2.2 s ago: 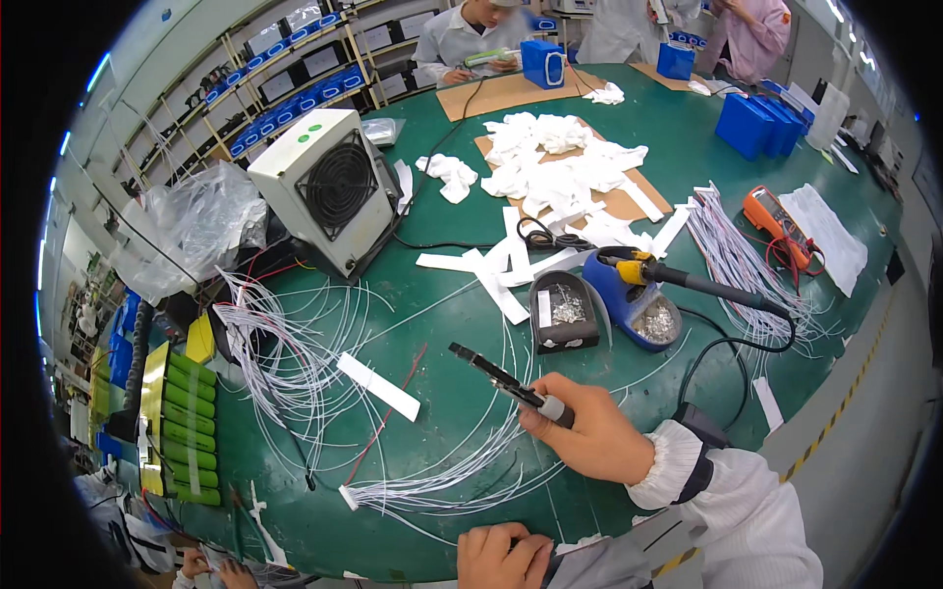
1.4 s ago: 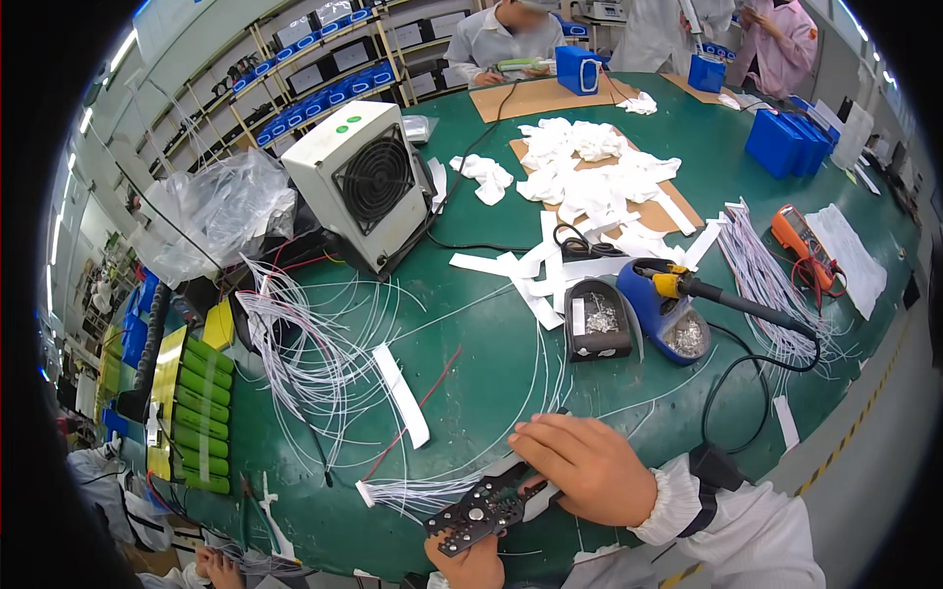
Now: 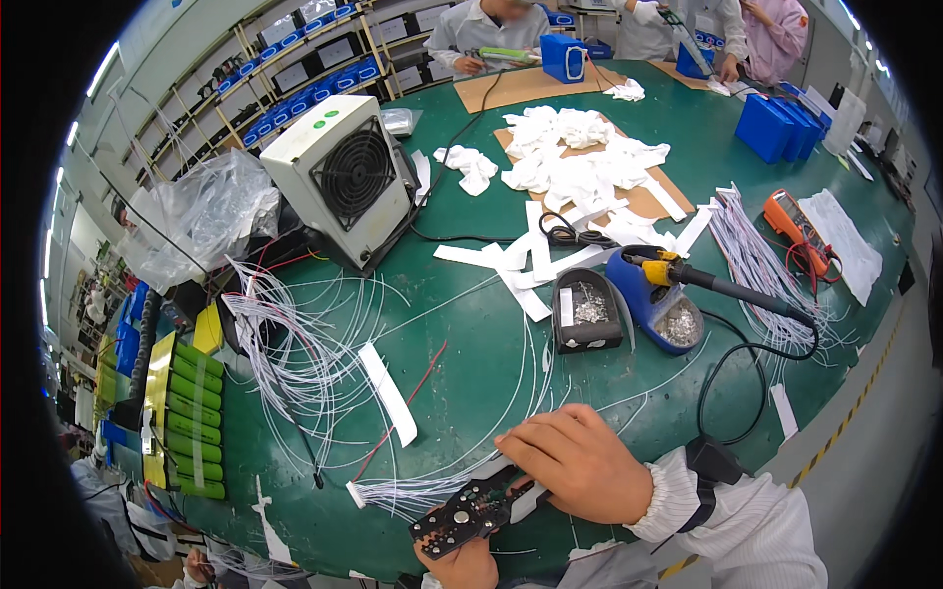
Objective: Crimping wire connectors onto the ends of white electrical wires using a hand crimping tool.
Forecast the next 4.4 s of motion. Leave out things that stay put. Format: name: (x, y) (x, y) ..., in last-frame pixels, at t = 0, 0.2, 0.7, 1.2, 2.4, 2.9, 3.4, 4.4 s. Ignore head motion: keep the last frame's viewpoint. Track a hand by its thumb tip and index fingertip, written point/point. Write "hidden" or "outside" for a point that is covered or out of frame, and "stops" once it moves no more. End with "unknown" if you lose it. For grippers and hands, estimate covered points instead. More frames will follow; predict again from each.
black and grey crimping tool: (482, 504) (481, 503) (482, 504) (486, 509) (527, 392) (531, 397) (521, 438) (489, 500)
white wire harness with connector: (415, 492) (415, 491) (416, 491) (426, 487) (454, 490) (451, 491) (442, 491) (420, 501)
left hand: (477, 519)/(468, 503) (477, 519)/(468, 503) (477, 518)/(467, 505) (497, 525)/(485, 505) (518, 546)/(484, 533) (525, 560)/(523, 552) (477, 512)/(484, 513) (473, 518)/(465, 502)
right hand: (546, 476)/(508, 442) (539, 472)/(509, 440) (540, 470)/(511, 442) (553, 491)/(518, 458) (555, 427)/(562, 395) (556, 429)/(563, 397) (564, 444)/(546, 409) (539, 464)/(515, 429)

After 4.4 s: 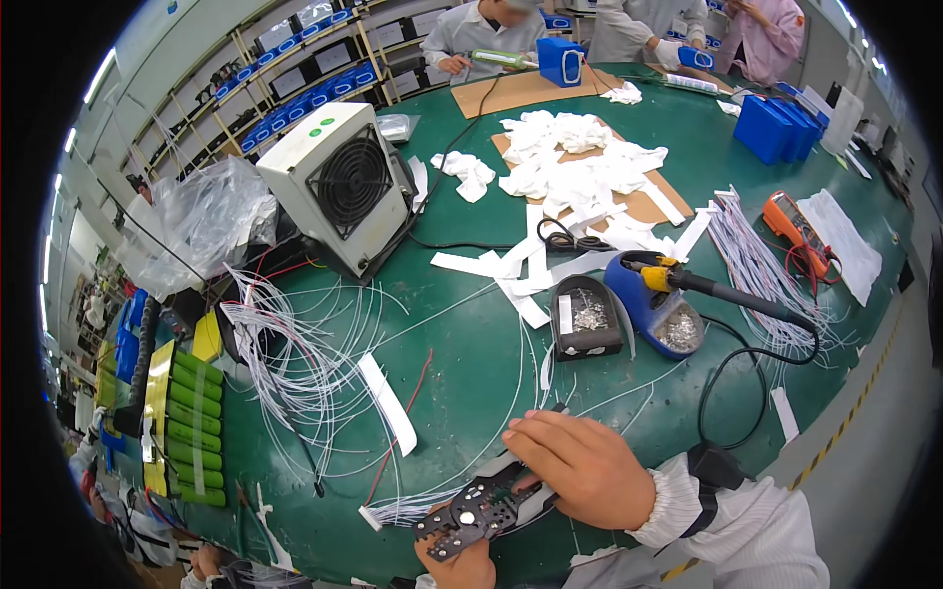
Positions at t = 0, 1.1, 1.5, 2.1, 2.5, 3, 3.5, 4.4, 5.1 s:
black and grey crimping tool: (489, 508) (485, 506) (485, 508) (487, 509) (481, 532) (613, 348) (558, 348) (492, 292) (485, 311)
white wire harness with connector: (420, 508) (415, 506) (417, 507) (432, 497) (456, 498) (476, 497) stops
left hand: (474, 524)/(466, 508) (468, 522)/(466, 509) (469, 521)/(467, 509) (486, 528)/(482, 506) (484, 544)/(475, 528) (548, 532)/(493, 498) outside outside (384, 542)/(386, 546)
right hand: (539, 471)/(515, 436) (533, 475)/(515, 436) (542, 475)/(514, 440) (556, 491)/(526, 458) (542, 499)/(524, 480) (600, 359)/(576, 375) (593, 386)/(600, 328) (491, 347)/(506, 293) unknown

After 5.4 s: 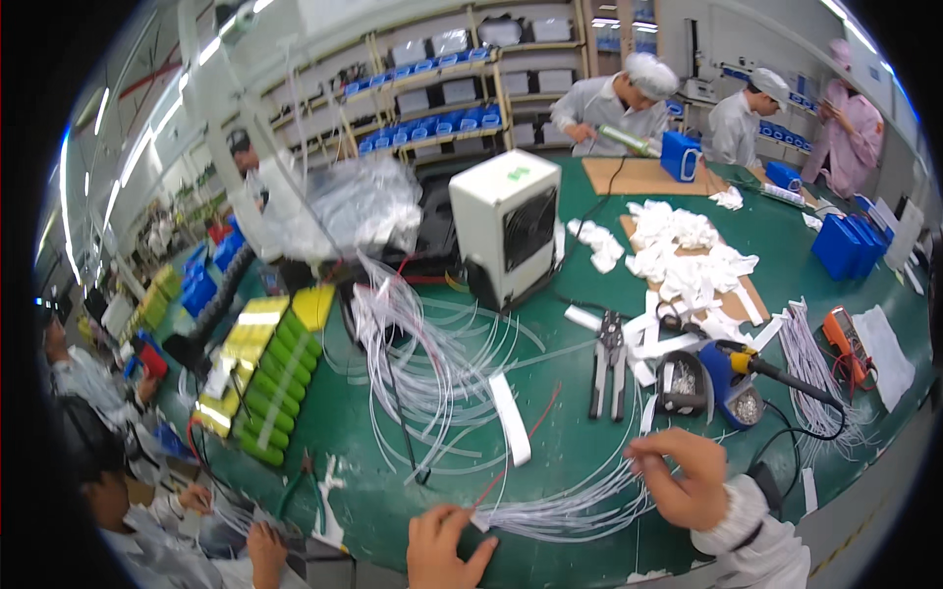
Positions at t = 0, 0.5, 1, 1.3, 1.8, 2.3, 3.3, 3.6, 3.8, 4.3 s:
white wire harness with connector: (567, 514) (588, 512) (658, 475) (657, 473) (526, 471) (502, 489) (570, 514) (561, 537) (567, 533) (638, 542)
white paper strip: (510, 418) (510, 418) (510, 418) (510, 418) (510, 418) (510, 418) (510, 418) (532, 431) (539, 427) (679, 302)
left hand: (477, 535)/(466, 517) (485, 534)/(491, 522) (546, 579)/(548, 572) (441, 526)/(442, 520) (428, 491)/(428, 486) (270, 512)/(270, 505) (469, 502)/(458, 481) (475, 524)/(470, 495) (492, 541)/(495, 524) (543, 475)/(543, 470)
right hand: (653, 462)/(636, 454) (620, 464)/(615, 442) (575, 561)/(563, 533) (576, 540)/(590, 526) (670, 431)/(672, 430) (693, 430)/(700, 415) (861, 361)/(874, 346) (560, 429)/(560, 393) (553, 428)/(554, 405) (684, 293)/(688, 290)

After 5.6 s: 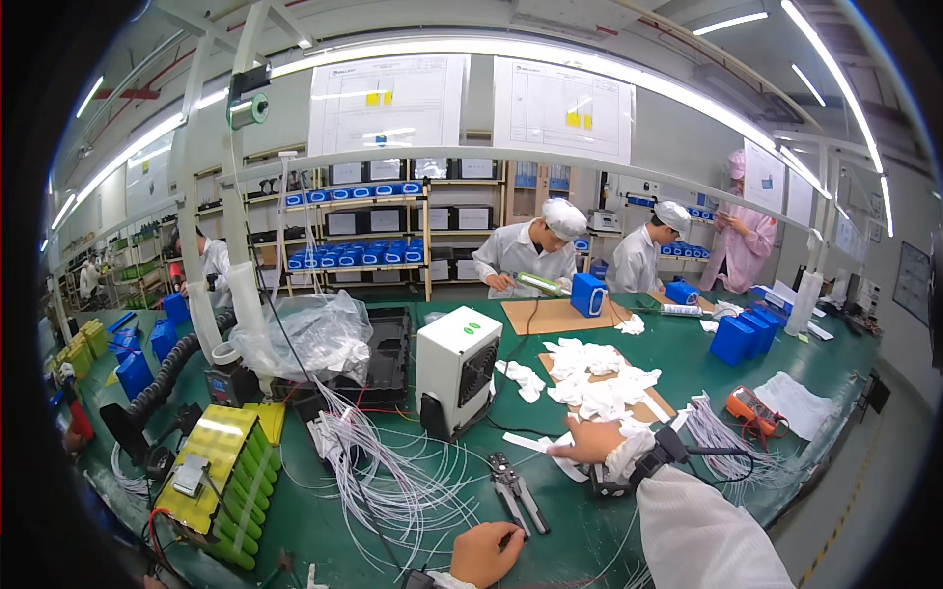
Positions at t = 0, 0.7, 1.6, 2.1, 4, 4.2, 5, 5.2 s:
bunch of white paper strips: hidden hidden hidden hidden (432, 501) (441, 501) (472, 524) (488, 525)
white paper strip: (523, 442) (546, 434) hidden hidden hidden hidden hidden hidden
left hand: (519, 535)/(515, 534) (518, 531)/(513, 521) (428, 504)/(460, 502) (453, 510)/(463, 538) (450, 518)/(463, 520) (460, 525)/(474, 529) (479, 516)/(488, 523) (497, 529)/(499, 537)
right hand: (551, 444)/(571, 422) (559, 438)/(566, 436) (454, 539)/(442, 522) (531, 485)/(544, 450) (467, 551)/(456, 534) (473, 568)/(460, 550) (634, 501)/(641, 501) (534, 550)/(536, 539)

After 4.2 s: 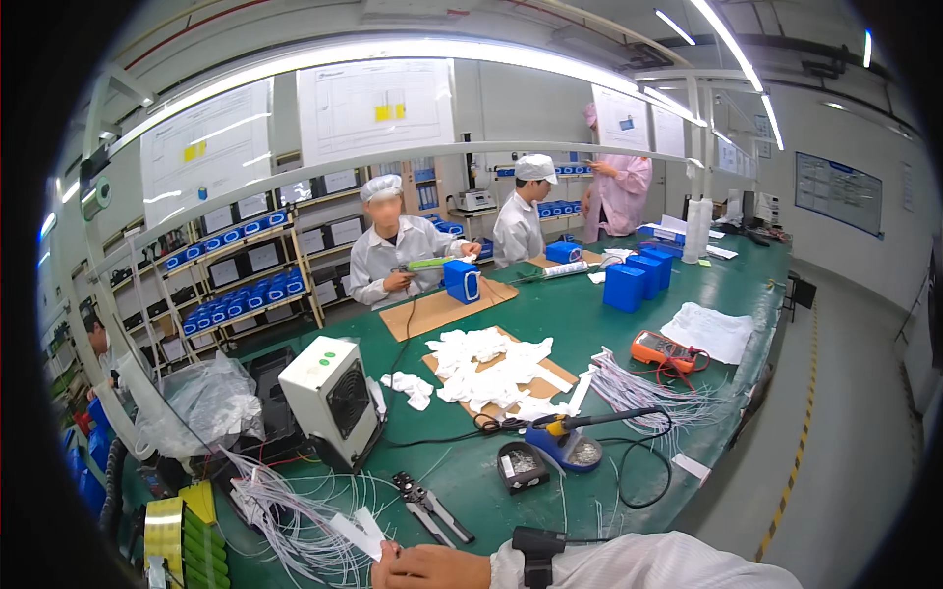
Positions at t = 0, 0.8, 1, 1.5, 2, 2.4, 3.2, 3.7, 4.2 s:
bunch of white paper strips: (361, 536) (403, 548) (412, 548) (408, 551) (450, 547) (427, 540) hidden hidden hidden
white paper strip: (581, 392) (581, 392) (581, 392) (581, 392) (581, 392) (581, 392) (568, 374) (565, 359) (565, 359)
left hand: (393, 552)/(408, 552) (404, 539)/(419, 542) (425, 548)/(435, 553) (417, 541)/(423, 552) (463, 567)/(461, 569) (442, 561)/(442, 564) (425, 575)/(431, 581) (427, 582)/(426, 582) (426, 580)/(423, 578)
right hand: outside/(394, 580) (549, 488)/(557, 485) (462, 563)/(459, 551) (491, 587)/(487, 571) (477, 576)/(463, 552) (631, 331)/(630, 317) (577, 413)/(572, 406) (563, 378)/(564, 371) (575, 393)/(576, 392)

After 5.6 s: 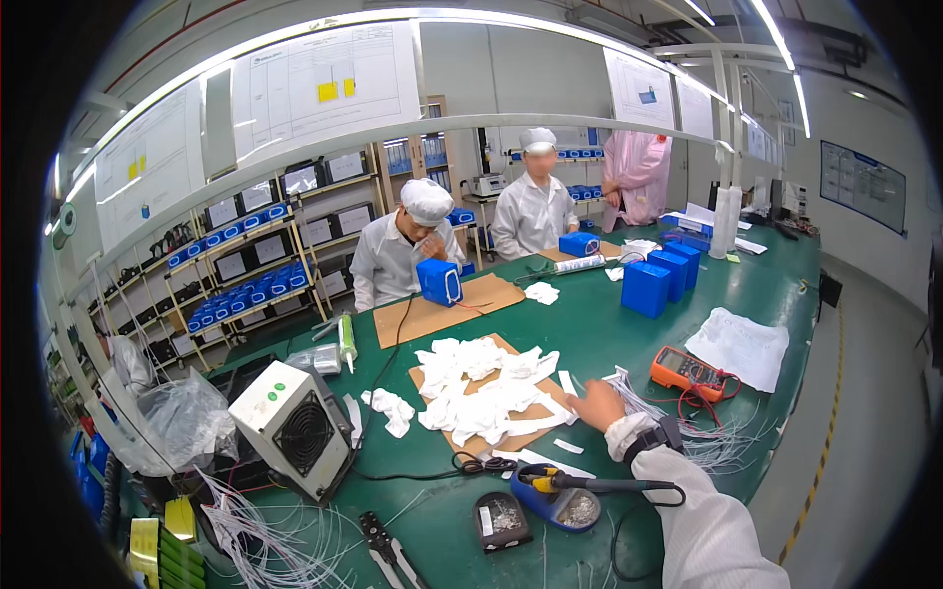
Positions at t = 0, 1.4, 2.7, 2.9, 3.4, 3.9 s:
left hand: outside outside outside outside outside/(412, 585) outside
right hand: (566, 396)/(585, 388) (554, 413)/(555, 404) (575, 456)/(572, 447) (575, 457)/(568, 448) (590, 434)/(588, 422) (602, 431)/(606, 437)

